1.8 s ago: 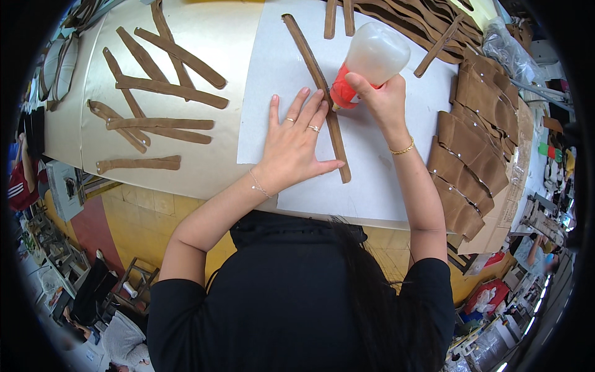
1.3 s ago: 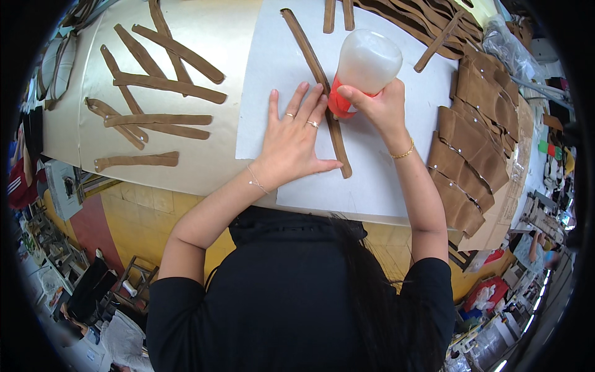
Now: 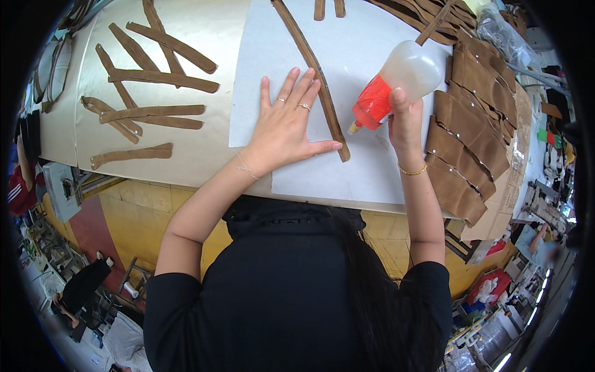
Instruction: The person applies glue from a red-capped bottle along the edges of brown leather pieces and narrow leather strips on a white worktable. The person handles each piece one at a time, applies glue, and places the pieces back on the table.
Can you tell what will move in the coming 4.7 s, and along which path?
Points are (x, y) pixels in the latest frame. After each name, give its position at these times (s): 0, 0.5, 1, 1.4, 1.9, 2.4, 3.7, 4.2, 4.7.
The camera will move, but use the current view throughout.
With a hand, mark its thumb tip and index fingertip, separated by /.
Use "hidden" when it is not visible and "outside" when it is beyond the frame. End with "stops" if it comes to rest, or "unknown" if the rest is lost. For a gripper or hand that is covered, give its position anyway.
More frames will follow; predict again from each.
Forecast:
red-capped glue bottle: (398, 86) (374, 94) (374, 108) (408, 133) (397, 154) (463, 151) (482, 120) stops
narrow brown leather strip: (319, 76) (319, 76) (319, 76) (319, 76) (319, 76) (319, 76) (306, 83) (308, 82) (377, 55)
right hand: (396, 90)/(381, 84) (347, 114)/(356, 95) (346, 132)/(360, 107) (395, 146)/(398, 121) (378, 166)/(396, 140) (484, 165)/(452, 136) (497, 130)/(474, 106) stops

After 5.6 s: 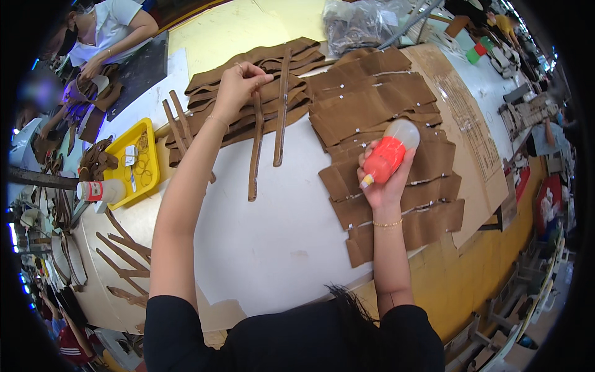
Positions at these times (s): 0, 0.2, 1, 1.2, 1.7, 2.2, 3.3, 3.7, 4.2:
red-capped glue bottle: (390, 153) (420, 155) (466, 180) (467, 181) (467, 202) (460, 143) (424, 207) (387, 189) (351, 195)
layered wide brown leather pieces: (377, 146) (377, 146) (377, 146) (390, 169) (397, 167) (389, 165) outside outside (235, 260)
left hand: (270, 76)/(264, 78) (298, 93)/(292, 109) (329, 176)/(319, 167) (334, 179)/(325, 167) (343, 179)/(336, 153) (341, 187)/(329, 157) unknown
right hand: (415, 150)/(377, 145) (445, 159)/(409, 144) (484, 192)/(463, 167) (484, 193)/(465, 168) (484, 207)/(463, 186) (473, 136)/(454, 132) (456, 192)/(406, 212) (424, 166)/(363, 198) (374, 172)/(334, 203)

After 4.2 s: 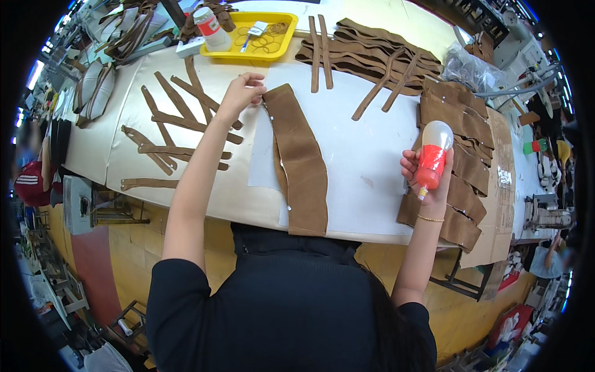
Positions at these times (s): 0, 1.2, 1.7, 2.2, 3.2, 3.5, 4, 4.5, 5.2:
red-capped glue bottle: (433, 156) (355, 74) (313, 79) (322, 72) (341, 126) (339, 124) (340, 124) (356, 101) (333, 48)
layered wide brown leather pieces: (301, 160) (295, 156) (294, 151) (290, 149) (293, 158) (294, 160) (293, 162) (293, 156) (290, 147)
left hand: (266, 89)/(264, 80) (277, 116)/(267, 102) (266, 105)/(259, 111) (255, 104)/(255, 105) (291, 207)/(277, 177) (285, 216)/(275, 187) (279, 239)/(277, 212) (264, 122)/(257, 119) (278, 109)/(280, 101)
right hand: (454, 149)/(419, 154) (374, 63)/(346, 72) (324, 58)/(304, 78) (330, 53)/(311, 72) (353, 105)/(329, 125) (350, 103)/(328, 122) (350, 102)/(328, 123) (371, 83)/(340, 99) (332, 44)/(326, 50)

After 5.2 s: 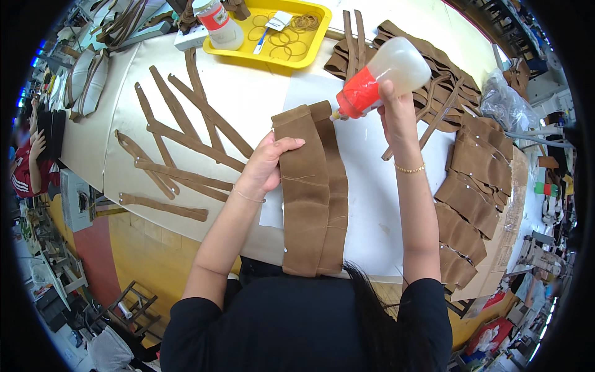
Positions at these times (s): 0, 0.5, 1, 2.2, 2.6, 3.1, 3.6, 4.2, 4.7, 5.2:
red-capped glue bottle: (382, 78) (345, 65) (343, 67) (341, 70) (339, 70) (340, 84) (363, 95) (352, 73) (332, 76) (334, 93)
left hand: (300, 141)/(302, 127) (295, 143)/(300, 128) (297, 142)/(299, 128) (299, 142)/(302, 126) (298, 142)/(302, 127) (297, 141)/(301, 126) (295, 141)/(298, 126) (306, 177)/(307, 153) (302, 176)/(304, 154) (300, 174)/(304, 154)
right hand: (385, 79)/(369, 74) (345, 61)/(335, 63) (340, 62)/(332, 66) (343, 63)/(334, 66) (339, 62)/(331, 67) (343, 75)/(331, 81) (380, 85)/(346, 85) (349, 69)/(336, 75) (323, 70)/(320, 79) (327, 87)/(320, 93)

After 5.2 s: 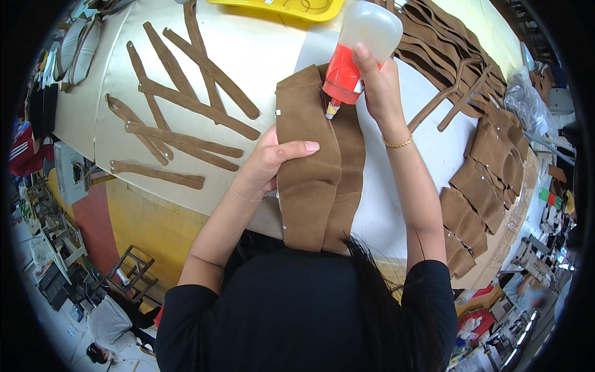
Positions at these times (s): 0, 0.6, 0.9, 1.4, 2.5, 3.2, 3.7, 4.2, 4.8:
red-capped glue bottle: (361, 53) (363, 79) (368, 99) (389, 67) (372, 113) (367, 116) (373, 110) (365, 122) (354, 144)
left hand: (314, 143)/(319, 119) (315, 140)/(318, 113) (310, 140)/(314, 112) (311, 169)/(313, 145) (311, 170)/(312, 143) (313, 167)/(313, 139) stops
right hand: (355, 45)/(343, 52) (366, 69)/(342, 77) (386, 86)/(350, 87) (399, 63)/(367, 64) (383, 106)/(356, 103) (366, 115)/(348, 110) (378, 102)/(353, 110) (361, 122)/(347, 118) (346, 191)/(341, 137)

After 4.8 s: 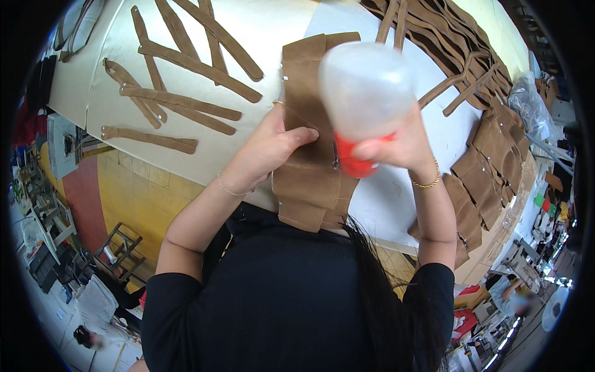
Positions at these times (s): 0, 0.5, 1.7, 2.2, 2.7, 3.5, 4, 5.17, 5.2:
red-capped glue bottle: (365, 106) (416, 103) (392, 116) (395, 148) (402, 108) (393, 160) (429, 143) (489, 133) (488, 132)
layered wide brown leather pieces: (314, 130) (314, 136) (318, 142) (317, 144) (318, 146) (316, 143) (313, 140) (323, 136) (323, 136)
left hand: (319, 129)/(320, 102) (309, 189)/(294, 125) (322, 203)/(313, 135) (319, 200)/(310, 130) (321, 201)/(311, 132) (315, 191)/(299, 121) (291, 211)/(301, 179) (298, 194)/(307, 153) (297, 194)/(307, 154)
right hand: (357, 152)/(351, 101) (435, 103)/(394, 92) (385, 126)/(372, 111) (402, 161)/(380, 131) (406, 117)/(385, 100) (411, 175)/(377, 138) (460, 145)/(416, 124) (505, 144)/(480, 114) (505, 144)/(478, 110)

